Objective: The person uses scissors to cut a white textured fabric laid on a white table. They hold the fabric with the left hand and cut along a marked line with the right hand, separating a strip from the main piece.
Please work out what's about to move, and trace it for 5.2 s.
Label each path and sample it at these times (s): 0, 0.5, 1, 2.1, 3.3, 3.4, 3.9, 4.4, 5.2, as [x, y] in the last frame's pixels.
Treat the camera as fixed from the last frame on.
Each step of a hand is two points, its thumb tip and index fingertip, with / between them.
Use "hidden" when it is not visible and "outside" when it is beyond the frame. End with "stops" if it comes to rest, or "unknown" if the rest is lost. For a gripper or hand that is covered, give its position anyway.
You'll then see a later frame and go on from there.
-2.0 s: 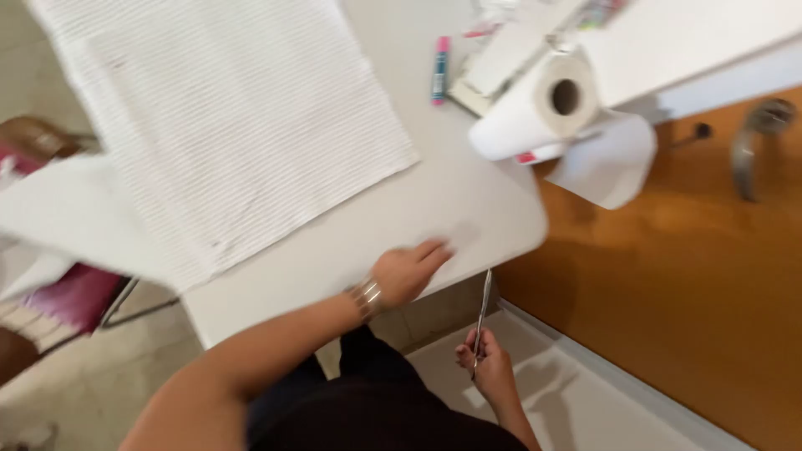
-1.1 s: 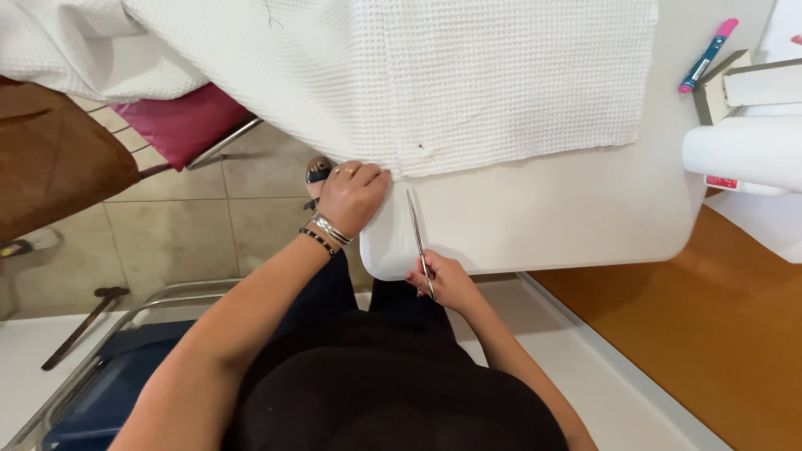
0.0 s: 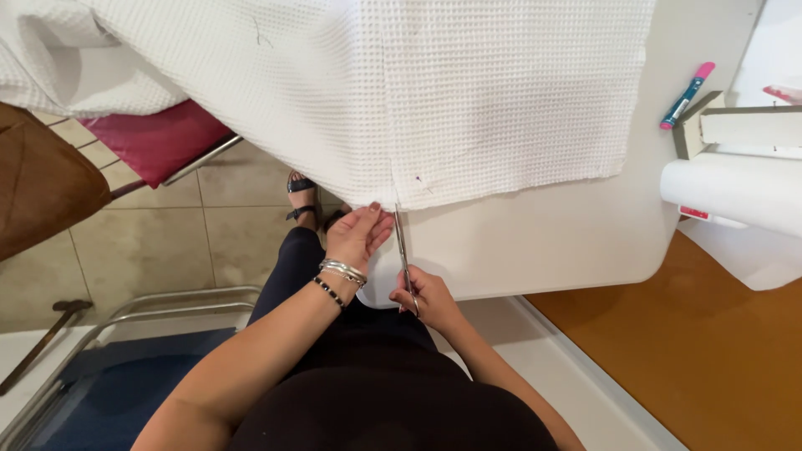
metal scissors: [405, 261] [403, 258] [407, 257] [603, 243] [648, 224] [662, 219] [651, 230] stops
white waffle-textured fabric: [445, 85] [445, 64] [456, 59] [518, 44] [618, 16] [623, 15] [595, 15] [590, 11] [525, 38]
left hand: [379, 205]/[379, 210] [383, 213]/[378, 222] [382, 223]/[383, 209] [548, 207]/[557, 199] [580, 163]/[583, 145] [590, 164]/[596, 147] [626, 178]/[655, 144] [613, 168]/[638, 156] [610, 172]/[632, 159]
right hand: [388, 293]/[398, 293] [390, 290]/[399, 291] [392, 291]/[403, 292] [585, 267]/[597, 267] [642, 256]/[663, 238] [649, 248]/[669, 231] [629, 146]/[644, 132] [673, 131]/[668, 136] [650, 120]/[645, 122]

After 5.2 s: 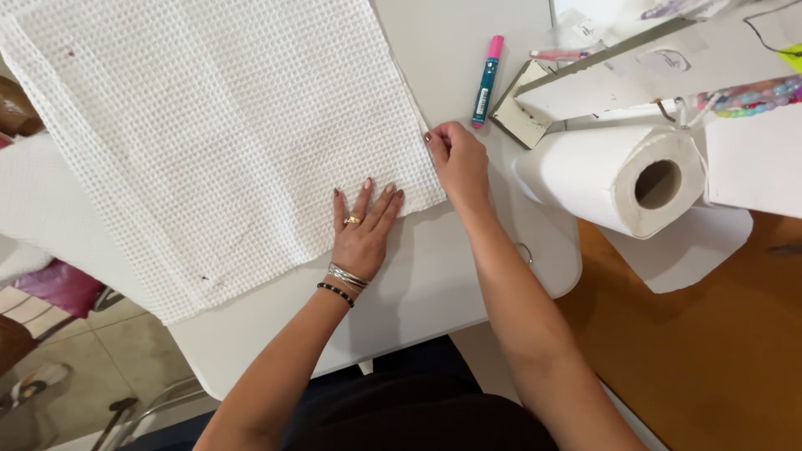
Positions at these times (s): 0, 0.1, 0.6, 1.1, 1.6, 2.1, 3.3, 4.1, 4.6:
white waffle-textured fabric: [219, 119] [217, 121] [221, 141] [219, 143] [220, 162] [238, 161] [192, 172] [192, 172] [180, 183]
left hand: [386, 214]/[404, 193] [388, 213]/[403, 193] [383, 216]/[399, 196] [391, 213]/[403, 191] [382, 228]/[396, 207] [382, 241]/[397, 222] [196, 306]/[175, 300] [186, 299]/[181, 316] [159, 340]/[146, 331]
right hand: [429, 136]/[433, 137] [429, 138]/[431, 140] [442, 177]/[447, 173] [444, 183]/[446, 178] [452, 177]/[456, 175] [444, 184]/[447, 180] [360, 209]/[381, 161] [364, 212]/[380, 164] [409, 212]/[404, 187]

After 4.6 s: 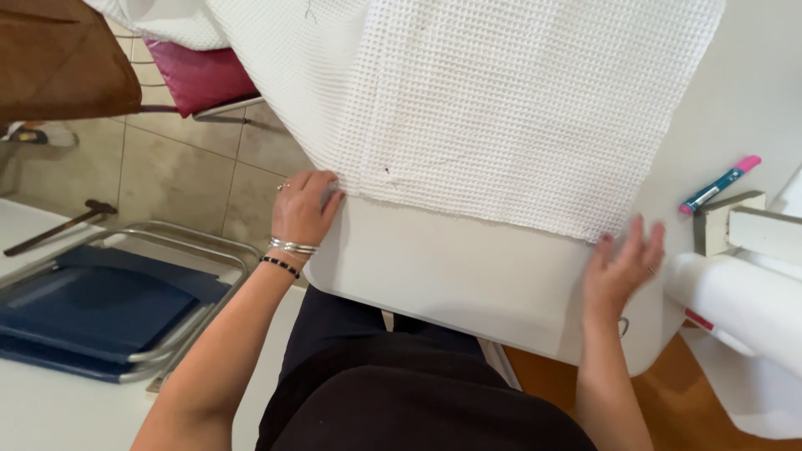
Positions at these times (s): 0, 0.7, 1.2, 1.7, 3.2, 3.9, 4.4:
metal scissors: [623, 326] [557, 306] [562, 318] [563, 315] [529, 308] [518, 305] [505, 304]
white waffle-textured fabric: [470, 85] [435, 62] [434, 50] [432, 48] [430, 39] [423, 57] [425, 53]
left hand: [335, 194]/[333, 179] [321, 181]/[328, 171] [318, 193]/[336, 182] [315, 189]/[333, 179] [316, 175]/[323, 171] [319, 171]/[319, 170] [327, 173]/[324, 173]
right hand: [611, 239]/[637, 219] [545, 322]/[561, 304] [542, 345]/[564, 338] [543, 342]/[556, 334] [517, 329]/[541, 331] [489, 322]/[515, 320] [476, 321]/[495, 314]

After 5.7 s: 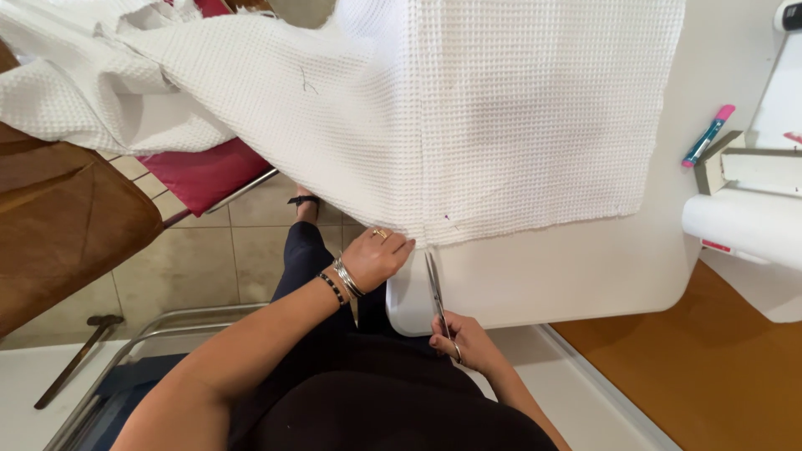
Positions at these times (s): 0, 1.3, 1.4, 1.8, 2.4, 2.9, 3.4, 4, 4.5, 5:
metal scissors: [440, 307] [430, 295] [430, 295] [430, 294] [430, 292] stops
white waffle-textured fabric: [470, 106] [469, 110] [470, 110] [470, 110] [468, 109] [470, 107] [470, 110] [473, 114] [471, 122] [471, 138]
left hand: [406, 244]/[412, 242] [408, 245]/[405, 243] [409, 247]/[405, 246] [410, 248]/[409, 245] [408, 247]/[408, 245] [408, 248]/[407, 245] [397, 117]/[409, 109] [396, 149]/[406, 145] [397, 197]/[407, 193] [405, 234]/[407, 223]
right hand: [427, 337]/[442, 340] [413, 327]/[422, 328] [415, 326]/[422, 327] stops

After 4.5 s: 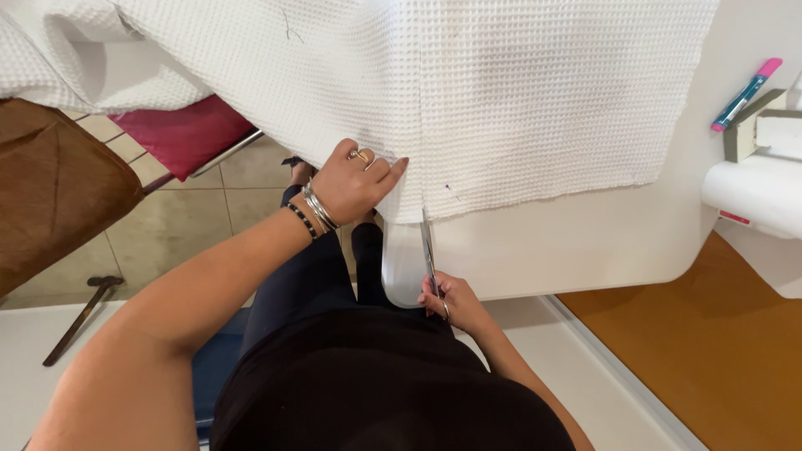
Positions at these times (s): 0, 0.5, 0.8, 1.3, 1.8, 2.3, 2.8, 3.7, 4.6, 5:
metal scissors: [431, 263] [431, 263] [431, 264] [421, 261] [418, 256] [420, 251] [420, 252] [420, 243] [421, 230] [421, 226]
white waffle-textured fabric: [476, 81] [475, 101] [474, 106] [472, 108] [473, 106] [471, 106] [471, 107] [471, 106] [469, 100] [468, 97]
left hand: [390, 169]/[401, 165] [399, 210]/[402, 198] [401, 213]/[400, 211] [403, 214]/[403, 216] [406, 211]/[404, 216] [407, 212]/[404, 216] [409, 212]/[407, 208] [413, 214]/[404, 225] stops
right hand: [414, 300]/[423, 299] [413, 299]/[422, 298] [412, 299]/[420, 298] [405, 300]/[416, 300] [401, 291]/[412, 293] [401, 286]/[412, 287] [402, 287]/[414, 291] [404, 279]/[413, 282] [404, 268]/[412, 271] [402, 261]/[411, 266]

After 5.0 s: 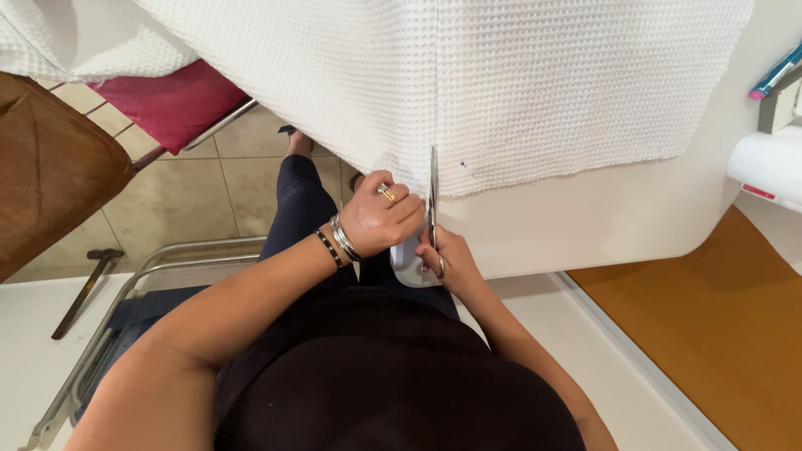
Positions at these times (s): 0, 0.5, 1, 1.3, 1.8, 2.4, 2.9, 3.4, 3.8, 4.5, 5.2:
metal scissors: [432, 209] [432, 198] [431, 196] [433, 187] [433, 178] [433, 160] [432, 166] [433, 146] [433, 151] [434, 129] [434, 105]
white waffle-textured fabric: [491, 71] [492, 57] [490, 48] [493, 41] [492, 39] [491, 24] [491, 20] [491, 14] [492, 12] [492, 5] outside
left hand: [423, 206]/[417, 211] [421, 209]/[415, 211] [419, 209]/[414, 212] [418, 212]/[413, 214] [415, 209]/[411, 214] [413, 212]/[409, 216] [409, 211]/[406, 217] [408, 214]/[406, 218] [408, 213]/[404, 218] stops
right hand: [413, 247]/[421, 251] [413, 238]/[422, 242] [413, 233]/[424, 242] [417, 223]/[425, 234] [416, 217]/[426, 227] [418, 198]/[424, 210] [413, 202]/[426, 216] [412, 183]/[421, 199] [410, 188]/[424, 203] [413, 166]/[424, 185] [416, 143]/[422, 163]

